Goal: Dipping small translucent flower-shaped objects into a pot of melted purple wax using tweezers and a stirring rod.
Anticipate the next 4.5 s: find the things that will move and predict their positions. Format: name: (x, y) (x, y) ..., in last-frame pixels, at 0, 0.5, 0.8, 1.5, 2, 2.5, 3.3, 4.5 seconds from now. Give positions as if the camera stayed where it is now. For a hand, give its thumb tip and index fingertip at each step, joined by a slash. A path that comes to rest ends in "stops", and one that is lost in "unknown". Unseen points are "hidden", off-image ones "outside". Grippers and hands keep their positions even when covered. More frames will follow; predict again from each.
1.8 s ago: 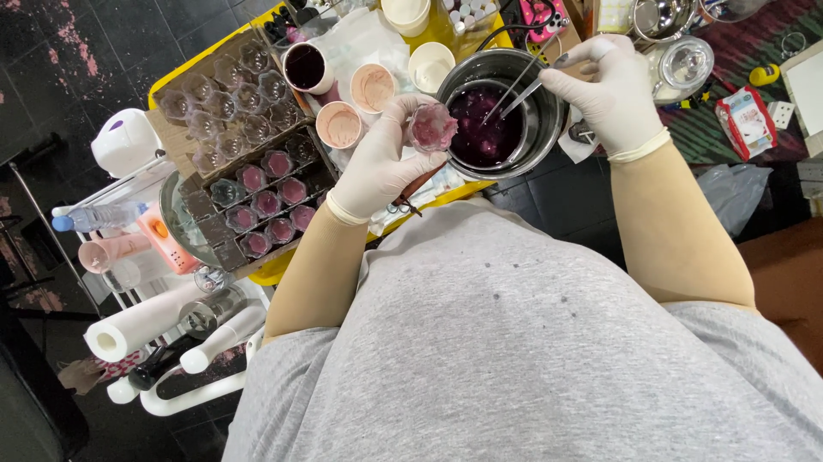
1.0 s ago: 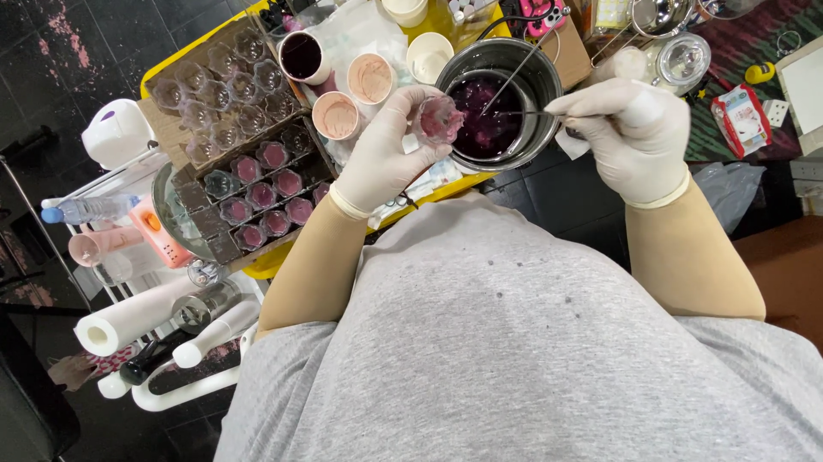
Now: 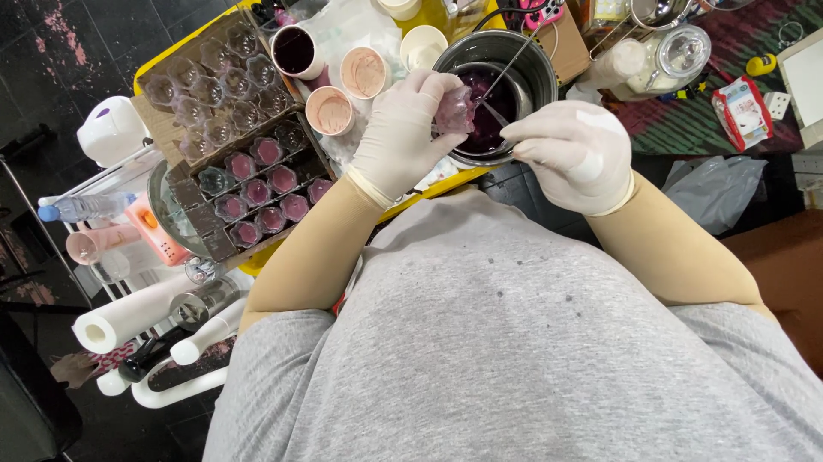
flat metal tweezers: (498, 118) (497, 124) (496, 128) (501, 127) (488, 131) (525, 116) (501, 130) (553, 107)
left hand: (459, 139)/(457, 86) (454, 134)/(455, 86) (452, 135)/(462, 86) (450, 124)/(469, 86) (456, 123)/(465, 85) (446, 132)/(447, 85) (445, 125)/(450, 84) (448, 138)/(455, 84)
right hand: (513, 143)/(523, 143) (513, 151)/(523, 152) (513, 152)/(528, 152) (516, 154)/(525, 155) (507, 169)/(508, 168) (561, 128)/(571, 129) (520, 149)/(536, 152) (664, 115)/(690, 98)

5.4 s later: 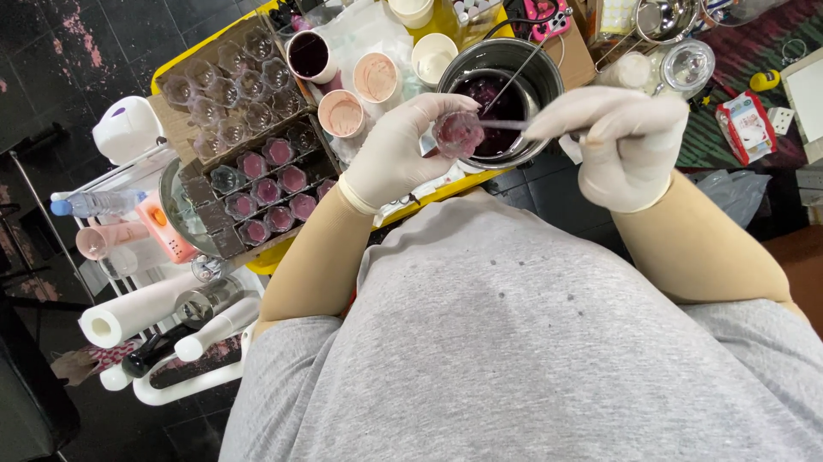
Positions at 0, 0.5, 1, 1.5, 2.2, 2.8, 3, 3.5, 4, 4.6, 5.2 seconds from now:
translucent flower-shaped cup: (458, 133) (453, 142) (453, 138) (450, 133) (455, 132) (441, 131) (438, 131) (435, 134) (434, 134) (435, 130) (453, 110)
flat metal tweezers: (509, 124) (500, 121) (496, 122) (492, 142) (503, 133) (489, 148) (484, 137) (481, 159) (483, 148) (482, 148) (498, 103)
left hand: (455, 158)/(471, 105) (453, 164)/(470, 115) (451, 165)/(467, 113) (459, 158)/(457, 105) (464, 158)/(468, 104) (459, 145)/(449, 109) (455, 144)/(443, 107) (446, 143)/(434, 107) (451, 140)/(432, 108) (459, 144)/(432, 106) (469, 139)/(453, 81)
right hand: (581, 139)/(588, 139) (581, 89)/(599, 76) (562, 126)/(574, 119) (552, 158)/(555, 165) (569, 163)/(570, 170) (548, 174)/(542, 178) (539, 172)/(526, 176) (527, 178)/(519, 185) (541, 180)/(529, 185) (530, 185)/(520, 190) (559, 103)/(573, 97)

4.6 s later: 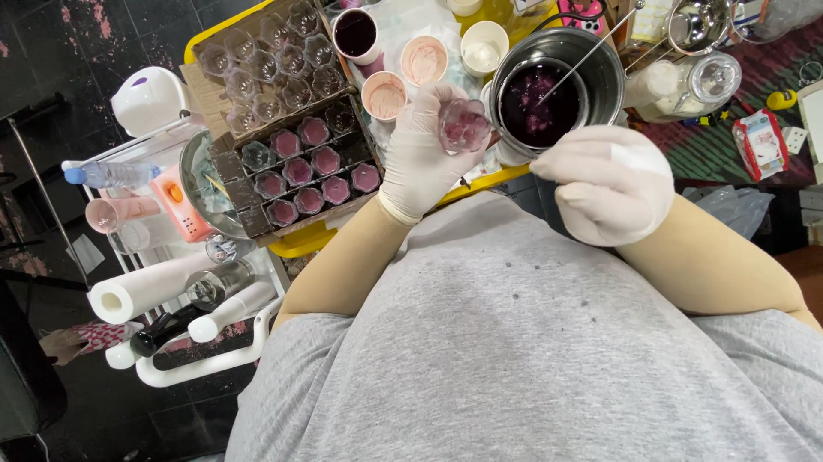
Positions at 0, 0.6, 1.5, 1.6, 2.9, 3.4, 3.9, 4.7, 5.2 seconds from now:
translucent flower-shaped cup: (464, 126) (484, 107) (506, 128) (507, 129) (498, 108) (502, 105) (510, 108) (499, 105) (488, 106)
flat metal tweezers: (517, 148) (538, 102) (579, 33) (577, 35) (520, 17) (508, 15) (526, 20) (509, 17) (491, 16)
left hand: (487, 142)/(464, 101) (498, 138)/(487, 77) (514, 154)/(543, 89) (510, 154)/(544, 82) (495, 125)/(515, 34) (500, 130)/(510, 25) (498, 118)/(527, 36) (502, 133)/(510, 29) (496, 137)/(495, 32)
right hand: (561, 189)/(554, 192) (603, 107)/(618, 102) (552, 48)/(553, 48) (552, 44)/(548, 47) (516, 202)/(523, 107) (548, 174)/(564, 95) (540, 177)/(568, 77) (562, 166)/(591, 82) (533, 205)/(544, 122)

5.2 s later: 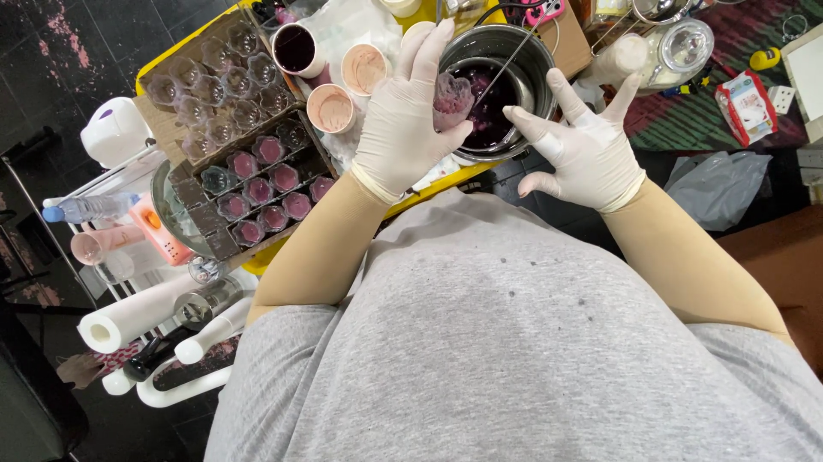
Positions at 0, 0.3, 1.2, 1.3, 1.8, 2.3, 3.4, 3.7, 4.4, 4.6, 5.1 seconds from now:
translucent flower-shaped cup: (451, 100) (453, 101) (467, 132) (470, 138) (461, 138) (448, 139) (413, 141) (411, 149) (416, 154) stops
flat metal tweezers: (440, 9) (441, 11) (485, 31) (503, 31) (490, 123) (483, 158) (435, 167) (431, 180) (445, 180) (441, 184) (437, 178)
left hand: (465, 129)/(445, 24) (466, 129)/(446, 24) (475, 155)/(483, 70) (475, 159)/(489, 78) (475, 147)/(461, 97) (458, 145)/(440, 80) (433, 155)/(380, 72) (437, 157)/(389, 77) (441, 167)/(378, 99) (446, 167)/(397, 103) (450, 171)/(402, 100)
right hand: (513, 193)/(514, 108) (513, 193)/(508, 116) (601, 10)/outside (545, 24)/outside (550, 98)/(554, 96) (521, 202)/(502, 178) (464, 214)/(443, 183) (453, 221)/(443, 208) (474, 232)/(470, 221) (467, 230)/(453, 202) (458, 227)/(456, 225)

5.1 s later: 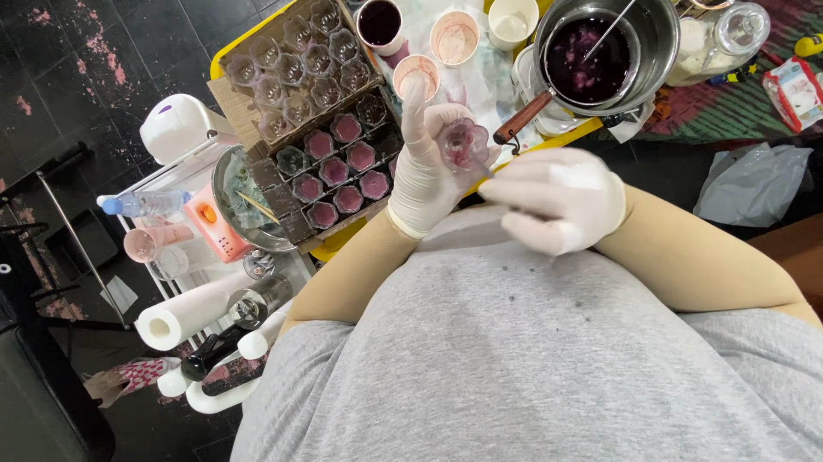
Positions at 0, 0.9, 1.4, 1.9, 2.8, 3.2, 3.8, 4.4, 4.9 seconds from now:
translucent flower-shaped cup: (463, 145) (461, 153) (461, 155) (467, 165) (468, 159) (462, 156) (459, 149) (459, 133) (453, 126)
flat metal tweezers: (486, 171) (498, 156) (501, 167) (535, 124) (515, 153) (509, 154) (496, 163) (491, 141) (595, 99)
left hand: (493, 165)/(448, 96) (492, 162)/(421, 95) (488, 164)/(421, 96) (484, 171)/(429, 99) (486, 162)/(433, 89) (482, 160)/(426, 92) (475, 159)/(430, 108) (458, 132)/(438, 104) (472, 119)/(455, 89)
right hand: (506, 219)/(507, 216) (545, 185)/(550, 186) (557, 188)/(561, 188) (592, 101)/(589, 85) (580, 157)/(577, 153) (571, 181)/(562, 184) (524, 216)/(519, 200) (546, 157)/(549, 138) (669, 81)/(664, 64)

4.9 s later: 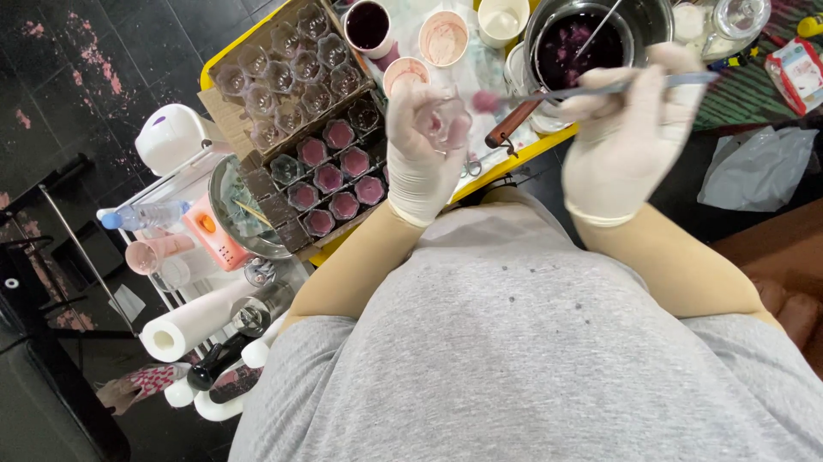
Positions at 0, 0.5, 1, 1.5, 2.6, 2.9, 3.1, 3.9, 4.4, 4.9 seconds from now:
translucent flower-shaped cup: (442, 124) (418, 136) (420, 140) (423, 143) (432, 130) (434, 127) (435, 127) (436, 128) (477, 111) (514, 119)
flat metal tweezers: (585, 91) (637, 60) (631, 70) (643, 73) (665, 53) (661, 55) (666, 49) (698, 17) (706, 13) (583, 162)
left hand: (462, 117)/(442, 88) (440, 139)/(370, 95) (443, 145)/(376, 97) (446, 147)/(382, 98) (458, 124)/(379, 99) (461, 122)/(380, 96) (462, 126)/(382, 99) (464, 127)/(383, 95) (499, 111)/(433, 40) (531, 120)/(463, 59)
right hand: (659, 69)/(653, 52) (669, 67)/(666, 64) (657, 79)/(652, 78) (672, 83)/(667, 83) (727, 28)/(735, 8) (720, 24)/(723, 4) (722, 15)/outside outside outside (622, 180)/(645, 183)

